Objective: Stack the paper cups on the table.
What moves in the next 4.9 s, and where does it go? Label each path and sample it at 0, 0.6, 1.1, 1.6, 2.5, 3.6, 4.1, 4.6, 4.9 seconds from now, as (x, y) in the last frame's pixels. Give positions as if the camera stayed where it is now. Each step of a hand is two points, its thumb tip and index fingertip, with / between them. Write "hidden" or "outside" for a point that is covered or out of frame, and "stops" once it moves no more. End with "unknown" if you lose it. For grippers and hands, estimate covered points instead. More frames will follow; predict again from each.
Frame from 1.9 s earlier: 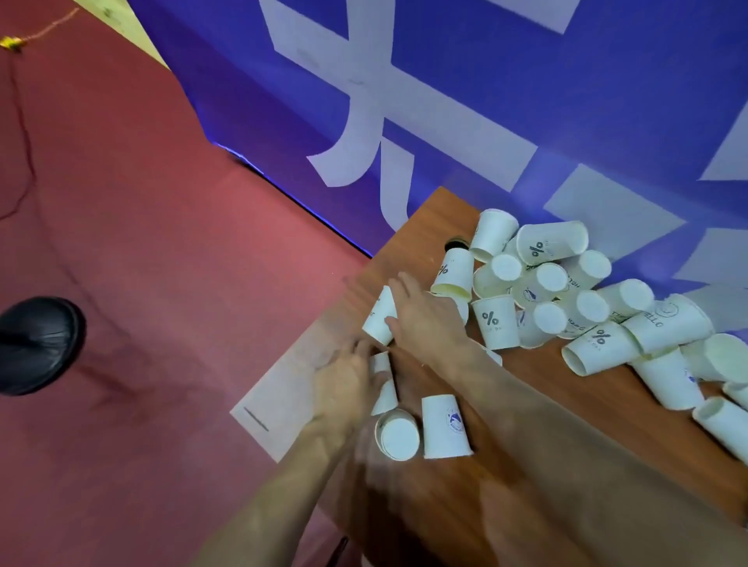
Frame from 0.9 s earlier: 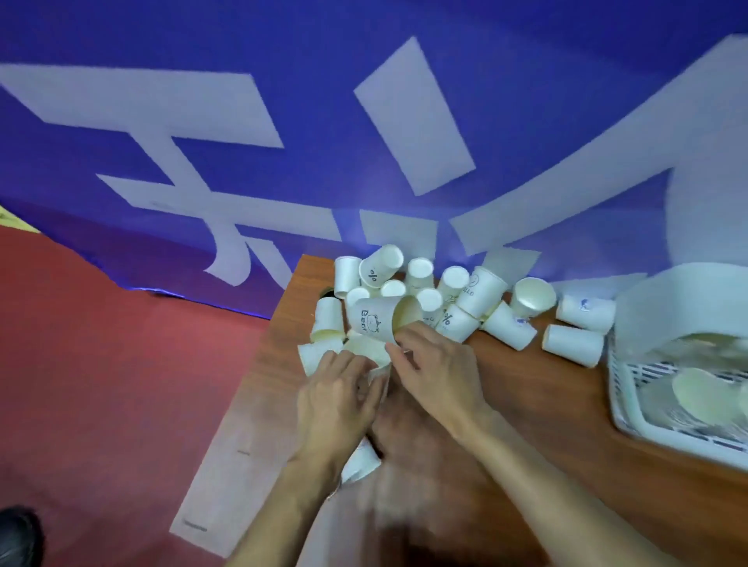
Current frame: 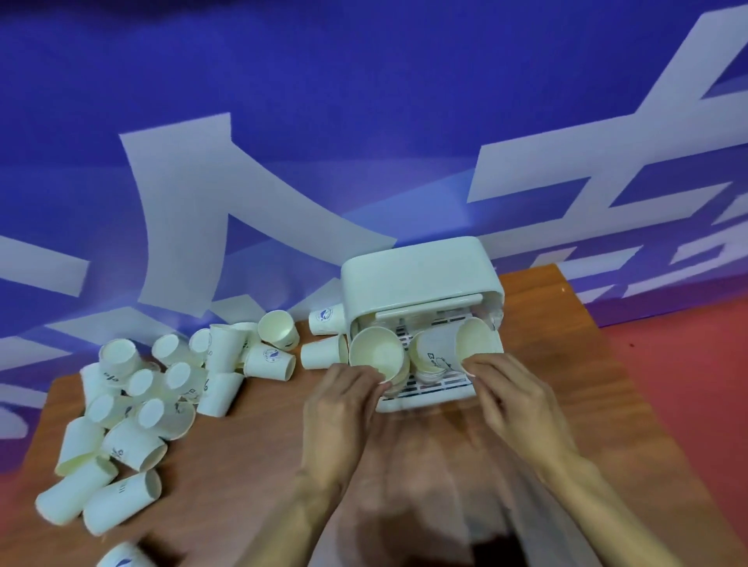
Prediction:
white paper cup with bear drawing: (456, 347) (431, 350) (428, 350) (417, 356) (417, 356) (417, 356) hidden hidden hidden
white paper cup: outside outside outside outside outside (282, 427) (380, 351) (386, 353) (387, 359)
white paper cup with blue logo: (125, 558) (125, 558) (125, 558) (125, 558) (175, 565) (342, 424) (445, 338) (440, 337) (439, 342)
left hand: (385, 383)/(381, 383) (396, 384)/(389, 396) (395, 397)/(387, 377) (175, 485)/(181, 487) outside (285, 444)/(280, 442) (388, 378)/(385, 379) (399, 375)/(394, 379) (403, 373)/(396, 387)
right hand: (481, 378)/(468, 368) (440, 378)/(434, 371) (428, 375)/(426, 369) (225, 473)/(220, 473) (187, 563)/(163, 561) (339, 458)/(336, 453) (455, 367)/(449, 364) (448, 360)/(443, 357) (449, 361)/(445, 359)

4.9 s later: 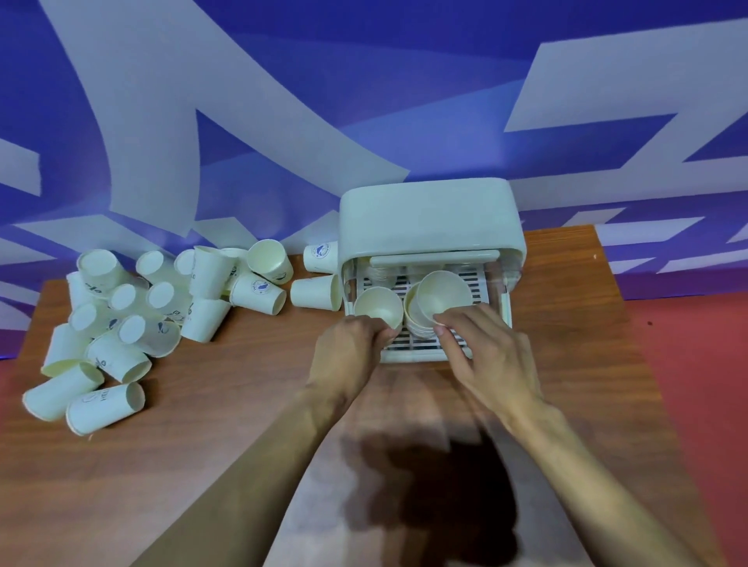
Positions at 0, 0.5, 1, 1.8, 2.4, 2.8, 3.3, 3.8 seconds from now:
white paper cup with blue logo: (439, 299) (434, 308) (476, 295) hidden hidden hidden hidden hidden
stack of white paper cups: (420, 320) (428, 315) (461, 304) hidden hidden hidden hidden hidden
left hand: (393, 328)/(384, 341) (396, 321)/(388, 333) (367, 345)/(371, 339) (355, 349)/(369, 334) (356, 350)/(356, 333) (207, 410)/(214, 407) outside (19, 403)/(18, 410)
right hand: (446, 323)/(441, 320) (423, 329)/(422, 330) (468, 333)/(473, 321) (485, 286)/(470, 268) (443, 360)/(428, 325) (272, 417)/(251, 403) (85, 432)/(68, 425) (97, 439)/(72, 437)

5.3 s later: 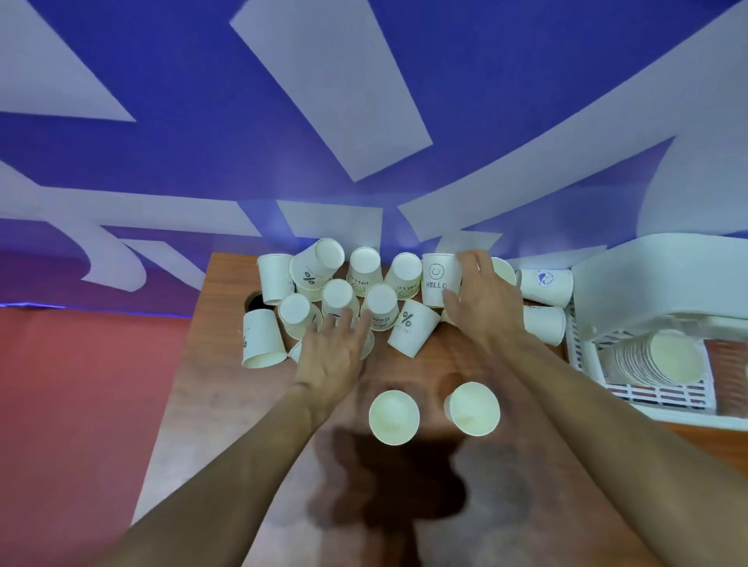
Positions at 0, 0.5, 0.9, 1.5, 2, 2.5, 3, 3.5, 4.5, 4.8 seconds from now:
white paper cup with blue logo: (361, 341) (386, 350) (393, 363) (393, 382) (396, 417) (396, 418) (396, 418) (396, 418) hidden hidden
white paper cup with HELLO smiley: (442, 279) (451, 283) (486, 312) (514, 391) (477, 408) (469, 406) (447, 431) stops
white paper cup with percent sign: (297, 351) (297, 351) (297, 351) (297, 351) (297, 351) (297, 351) (314, 367) (336, 363) (400, 414) (394, 415)
white paper cup with percent sign: (413, 327) (413, 327) (413, 327) (413, 327) (413, 327) (413, 327) (413, 327) (450, 361) (482, 426) (486, 437)
left hand: (349, 357)/(361, 314) (388, 372)/(365, 347) (390, 369)/(396, 336) (399, 412)/(386, 417) (395, 454)/(382, 458) (394, 436)/(389, 431) (321, 377)/(305, 355) (341, 378)/(335, 371) (392, 472)/(383, 472) (393, 452)/(383, 444)
right hand: (448, 290)/(462, 262) (456, 295)/(461, 274) (488, 341)/(485, 329) (522, 435)/(516, 426) (478, 445)/(475, 437) (463, 440)/(457, 430) (478, 372)/(480, 357) (461, 363)/(464, 349) (486, 473)/(483, 469) (490, 486)/(488, 480)

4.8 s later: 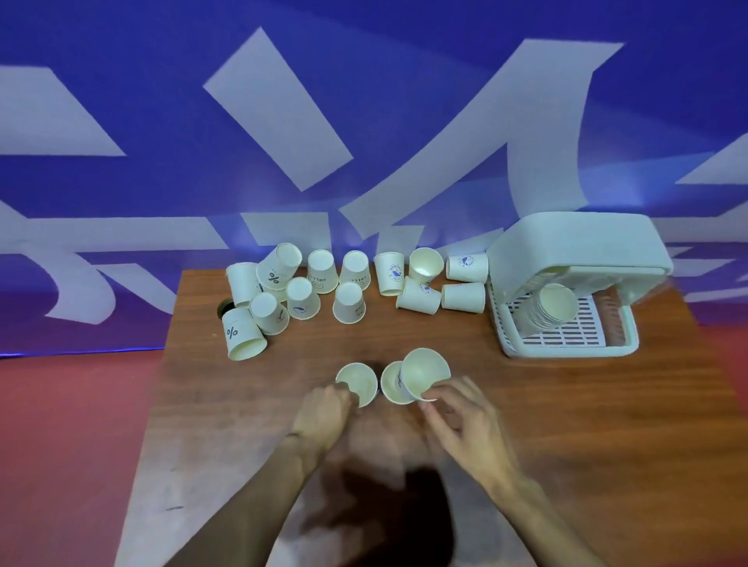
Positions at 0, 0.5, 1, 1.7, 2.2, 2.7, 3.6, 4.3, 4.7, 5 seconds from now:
white paper cup with percent sign: (423, 373) (401, 381) (399, 377) (398, 378) (398, 378) (398, 378) (398, 378) hidden hidden hidden
white paper cup with dark print: (269, 312) (269, 312) (269, 312) (276, 311) (316, 351) (313, 336) (355, 378) (355, 385) stops
white paper cup with dark lettering: (349, 302) (349, 302) (349, 302) (349, 306) (375, 325) (381, 305) (433, 360) (402, 375) stops
left hand: (356, 406)/(349, 404) (357, 400)/(352, 397) (362, 404)/(355, 393) (285, 308)/(259, 295) (325, 349)/(305, 345) (320, 340)/(316, 344) (356, 407)/(354, 404) (351, 413)/(350, 420) (355, 403)/(352, 408) (357, 406)/(353, 409)
right hand: (426, 403)/(425, 400) (402, 409)/(399, 404) (396, 404)/(395, 391) (358, 309)/(347, 282) (375, 330)/(388, 316) (385, 322)/(383, 319) (438, 392)/(432, 382) (403, 405)/(400, 396) (396, 404)/(392, 396) (391, 400)/(387, 390)

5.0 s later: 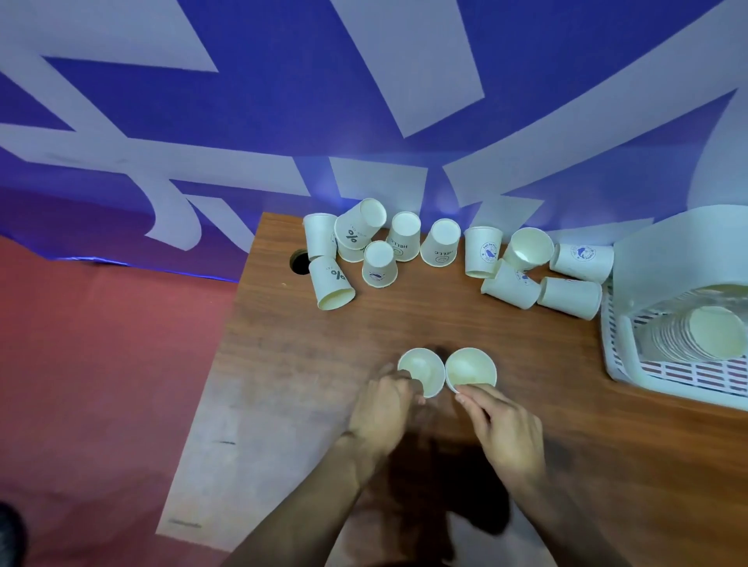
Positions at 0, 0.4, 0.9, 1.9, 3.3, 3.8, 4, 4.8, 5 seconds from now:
white paper cup with percent sign: (331, 283) (331, 283) (332, 278) (340, 317) (418, 369) stops
white paper cup with blue logo: (379, 263) (379, 263) (377, 263) (414, 310) (500, 365) (472, 372) (471, 370) (467, 377) (467, 377)
left hand: (421, 396)/(415, 398) (422, 408)/(419, 392) (325, 314)/(325, 271) (338, 349)/(338, 344) (401, 419)/(392, 412) (411, 385)/(399, 382) (411, 381)/(400, 379) (318, 278)/(312, 265) (319, 250)/(299, 228)
right hand: (460, 399)/(457, 388) (469, 378)/(466, 380) (385, 284)/(382, 258) (412, 309)/(407, 298) (504, 402)/(496, 394) (462, 403)/(458, 388) (460, 398)/(456, 382) (388, 253)/(381, 217) (383, 234)/(363, 198)

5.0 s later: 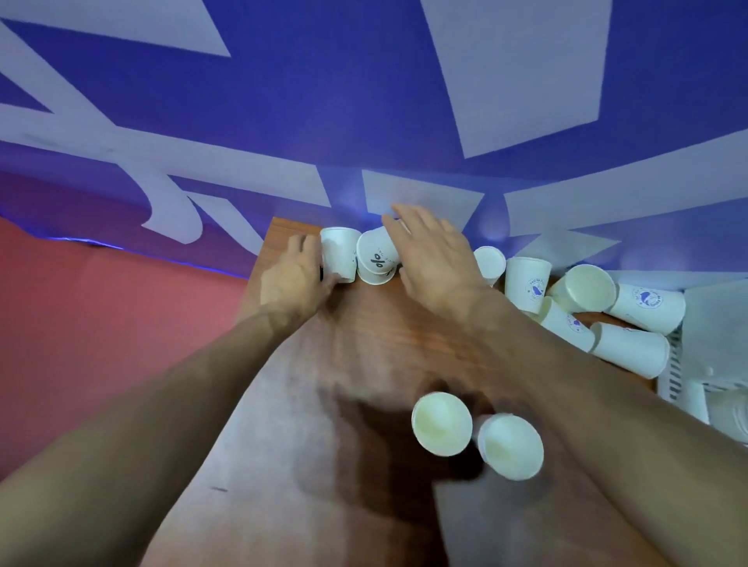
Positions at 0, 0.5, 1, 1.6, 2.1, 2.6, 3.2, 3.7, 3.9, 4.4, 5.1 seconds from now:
white paper cup: (339, 254) (350, 298) (397, 364) (454, 412) (439, 430) (427, 442) (438, 421) stops
white paper cup with percent sign: (379, 249) (432, 323) (463, 359) (565, 419) (555, 468) (513, 444) (508, 432) stops
white paper cup with percent sign: (375, 276) (375, 276) (375, 276) (375, 276) (375, 276) (375, 276) (375, 276) (375, 276) (375, 276) (389, 267) (420, 352)
white paper cup with blue logo: (566, 326) (566, 326) (566, 326) (566, 326) (566, 326) (566, 326) (566, 326) (566, 326) (566, 326) (546, 317) (521, 361)
left hand: (337, 273)/(316, 245) (353, 297)/(335, 279) (398, 362)/(391, 352) (452, 455)/(446, 450) (425, 472)/(421, 468) (390, 473)/(401, 464) (432, 451)/(435, 447) (436, 394)/(429, 379) (401, 316)/(392, 286) (384, 267)/(378, 235) (426, 354)/(435, 318)
right hand: (417, 263)/(396, 219) (437, 349)/(454, 319) (460, 360)/(456, 344) (576, 479)/(573, 449) (567, 531)/(565, 518) (519, 485)/(513, 477) (502, 469)/(501, 473) (542, 442)/(531, 432) (546, 374)/(534, 355) (559, 342)/(538, 330) (533, 373)/(519, 360)

